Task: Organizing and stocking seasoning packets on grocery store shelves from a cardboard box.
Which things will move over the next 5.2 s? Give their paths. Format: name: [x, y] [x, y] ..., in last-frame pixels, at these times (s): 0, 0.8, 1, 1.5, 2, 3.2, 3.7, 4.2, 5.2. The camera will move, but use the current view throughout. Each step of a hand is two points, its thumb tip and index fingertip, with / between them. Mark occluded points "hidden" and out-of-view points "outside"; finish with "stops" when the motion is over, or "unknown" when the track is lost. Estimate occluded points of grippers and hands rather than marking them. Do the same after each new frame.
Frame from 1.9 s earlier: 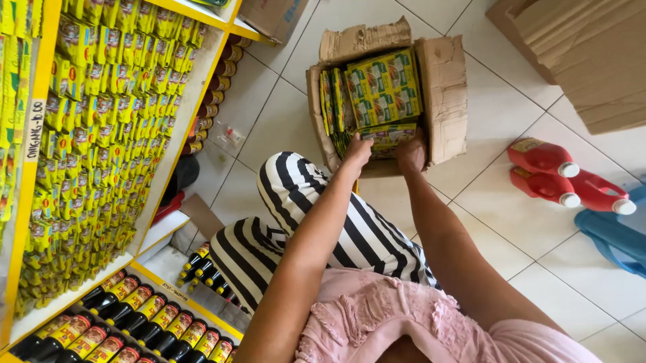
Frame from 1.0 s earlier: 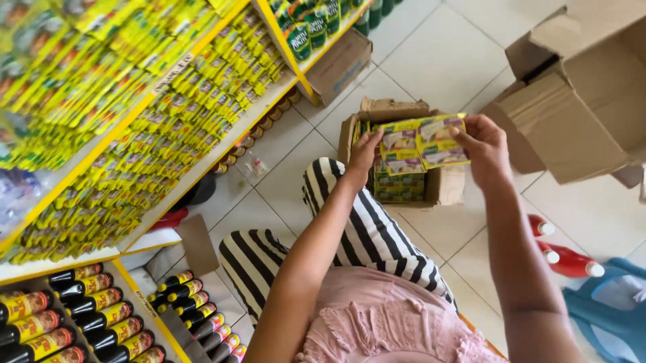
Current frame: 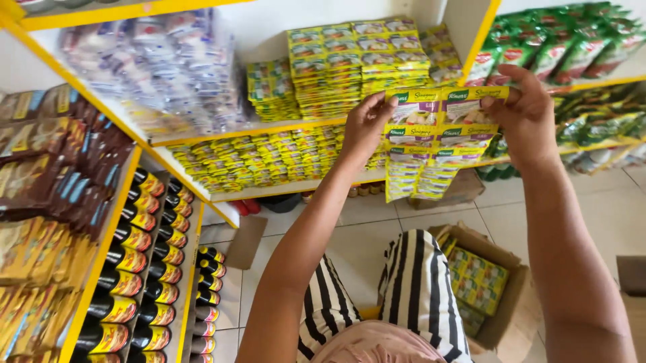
yellow and purple Knorr Gabi sachet strip: [436, 136] [367, 155] [378, 153] [383, 136] [380, 144] [364, 216] [376, 208] [386, 212] [380, 201]
left hand: [397, 102]/[394, 99] [341, 99]/[321, 72] [339, 107]/[311, 77] [343, 110]/[358, 95] [322, 126]/[328, 103] [307, 207]/[306, 182] [344, 210]/[346, 192] [343, 212]/[344, 200] [337, 196]/[334, 184]
right hand: [487, 103]/[497, 71] [427, 94]/[421, 93] [432, 83]/[425, 81] [417, 196]/[406, 164] [406, 192]/[401, 194] [419, 164]/[410, 157] [419, 157]/[412, 152] [442, 162]/[423, 165] [426, 159]/[420, 145]

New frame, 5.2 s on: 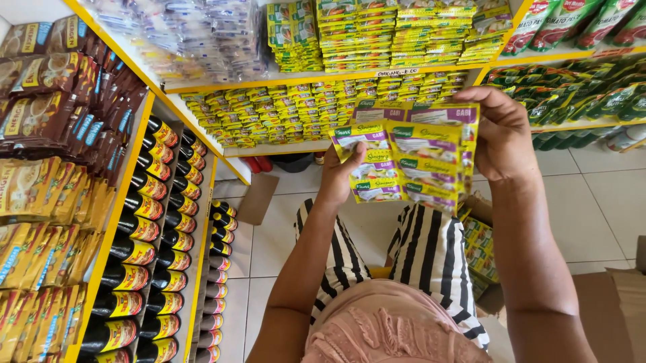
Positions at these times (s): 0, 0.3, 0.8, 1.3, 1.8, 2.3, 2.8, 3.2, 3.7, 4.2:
yellow and purple Knorr Gabi sachet strip: [409, 158] [395, 154] [401, 182] [409, 197] [418, 162] outside outside [433, 4] stops
left hand: [361, 151]/[359, 138] [358, 138]/[344, 118] [373, 167]/[378, 162] [387, 191]/[376, 171] [395, 158]/[386, 135] outside [410, 22]/[421, 9] [440, 105]/[450, 83] [497, 258]/[497, 255] [462, 259]/[460, 260]
right hand: [469, 115]/[465, 97] [449, 149]/[426, 110] [431, 167]/[427, 151] [449, 167]/[436, 166] [444, 165]/[442, 147] outside [458, 30]/[462, 2] [469, 98]/[469, 85] [508, 267]/[508, 264] [454, 286]/[456, 287]

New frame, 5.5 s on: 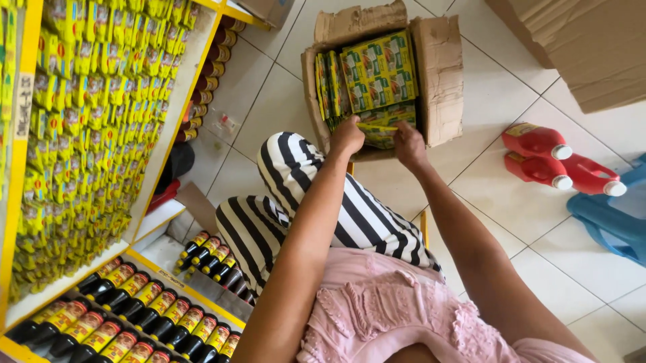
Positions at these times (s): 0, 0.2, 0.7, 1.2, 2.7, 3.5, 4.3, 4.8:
yellow and green Knorr Original sachet strip: [378, 131] [376, 128] [337, 154] outside outside outside outside outside
left hand: [357, 132]/[361, 121] [345, 122]/[338, 102] [309, 107]/[330, 113] [262, 149]/[319, 136] outside outside [179, 332]/[208, 299] outside
right hand: [396, 130]/[394, 125] [400, 126]/[398, 119] [376, 92]/[378, 85] outside outside outside outside [242, 358]/outside

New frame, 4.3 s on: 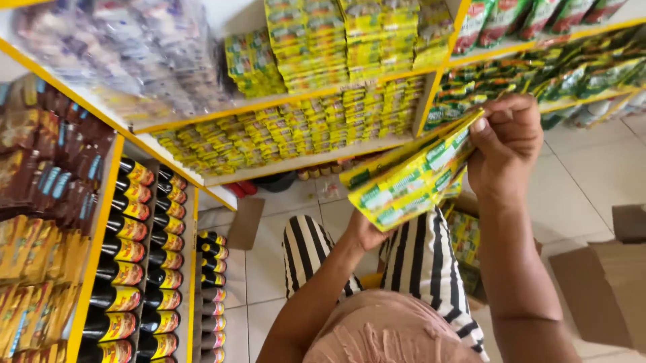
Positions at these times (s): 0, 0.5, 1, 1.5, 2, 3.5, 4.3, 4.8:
yellow and green Knorr Original sachet strip: [414, 173] [414, 185] [410, 171] [419, 198] [410, 186] [381, 199] [354, 228] [238, 87]
left hand: [382, 189]/[409, 190] [346, 144]/[360, 133] [360, 149]/[379, 141] [370, 173]/[369, 161] [386, 187]/[385, 169] [345, 186]/[344, 178] [319, 231]/[324, 229] [232, 132]/[227, 121]
right hand: [474, 123]/[495, 115] [493, 179]/[505, 173] [454, 178]/[460, 159] [488, 179]/[497, 172] [474, 133]/[485, 126] [431, 184]/[418, 176] [371, 200]/[364, 202] [266, 123]/[260, 104]

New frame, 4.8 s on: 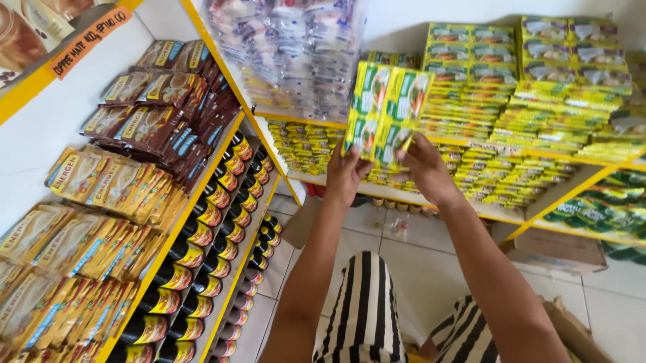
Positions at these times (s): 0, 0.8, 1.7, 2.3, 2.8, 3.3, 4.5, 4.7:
yellow and green Knorr Original sachet strip: [387, 113] [396, 71] [404, 51] stops
left hand: [356, 149]/[354, 135] [369, 95]/[371, 95] [400, 175]/[414, 181] [530, 257]/[534, 265] [577, 358]/[567, 358] outside [582, 333]/[568, 313] [611, 316]/[607, 303]
right hand: [397, 156]/[397, 134] [406, 124]/[411, 114] [426, 214]/[420, 213] [584, 293]/[575, 281] outside outside outside outside

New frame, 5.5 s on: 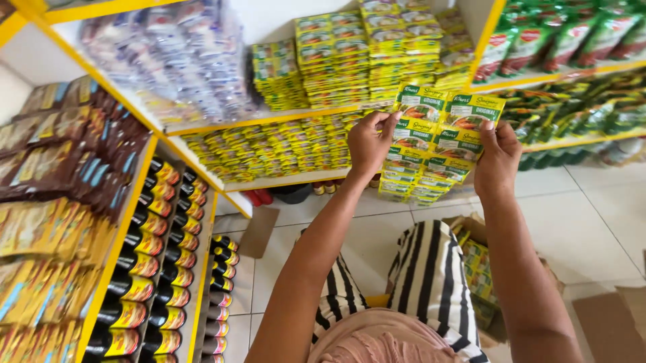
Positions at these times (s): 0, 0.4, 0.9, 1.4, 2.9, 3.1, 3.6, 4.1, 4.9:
yellow and green Knorr Original sachet strip: [436, 141] [386, 165] [371, 194] [371, 189] [384, 210] [382, 205] [379, 203] [376, 211] [371, 189]
left hand: [399, 114]/[390, 119] [349, 148]/[340, 149] [342, 189]/[335, 189] [337, 167]/[334, 157] [335, 197]/[350, 194] [335, 194]/[350, 186] [329, 192]/[347, 184] [354, 210]/[346, 186] [345, 205]/[346, 191]
right hand: [491, 122]/[482, 127] [421, 130]/[417, 135] [402, 164]/[396, 164] [399, 182]/[401, 162] [418, 200]/[416, 196] [414, 202]/[415, 197] [415, 203]/[414, 204] [400, 209]/[397, 201] [392, 163]/[403, 154]

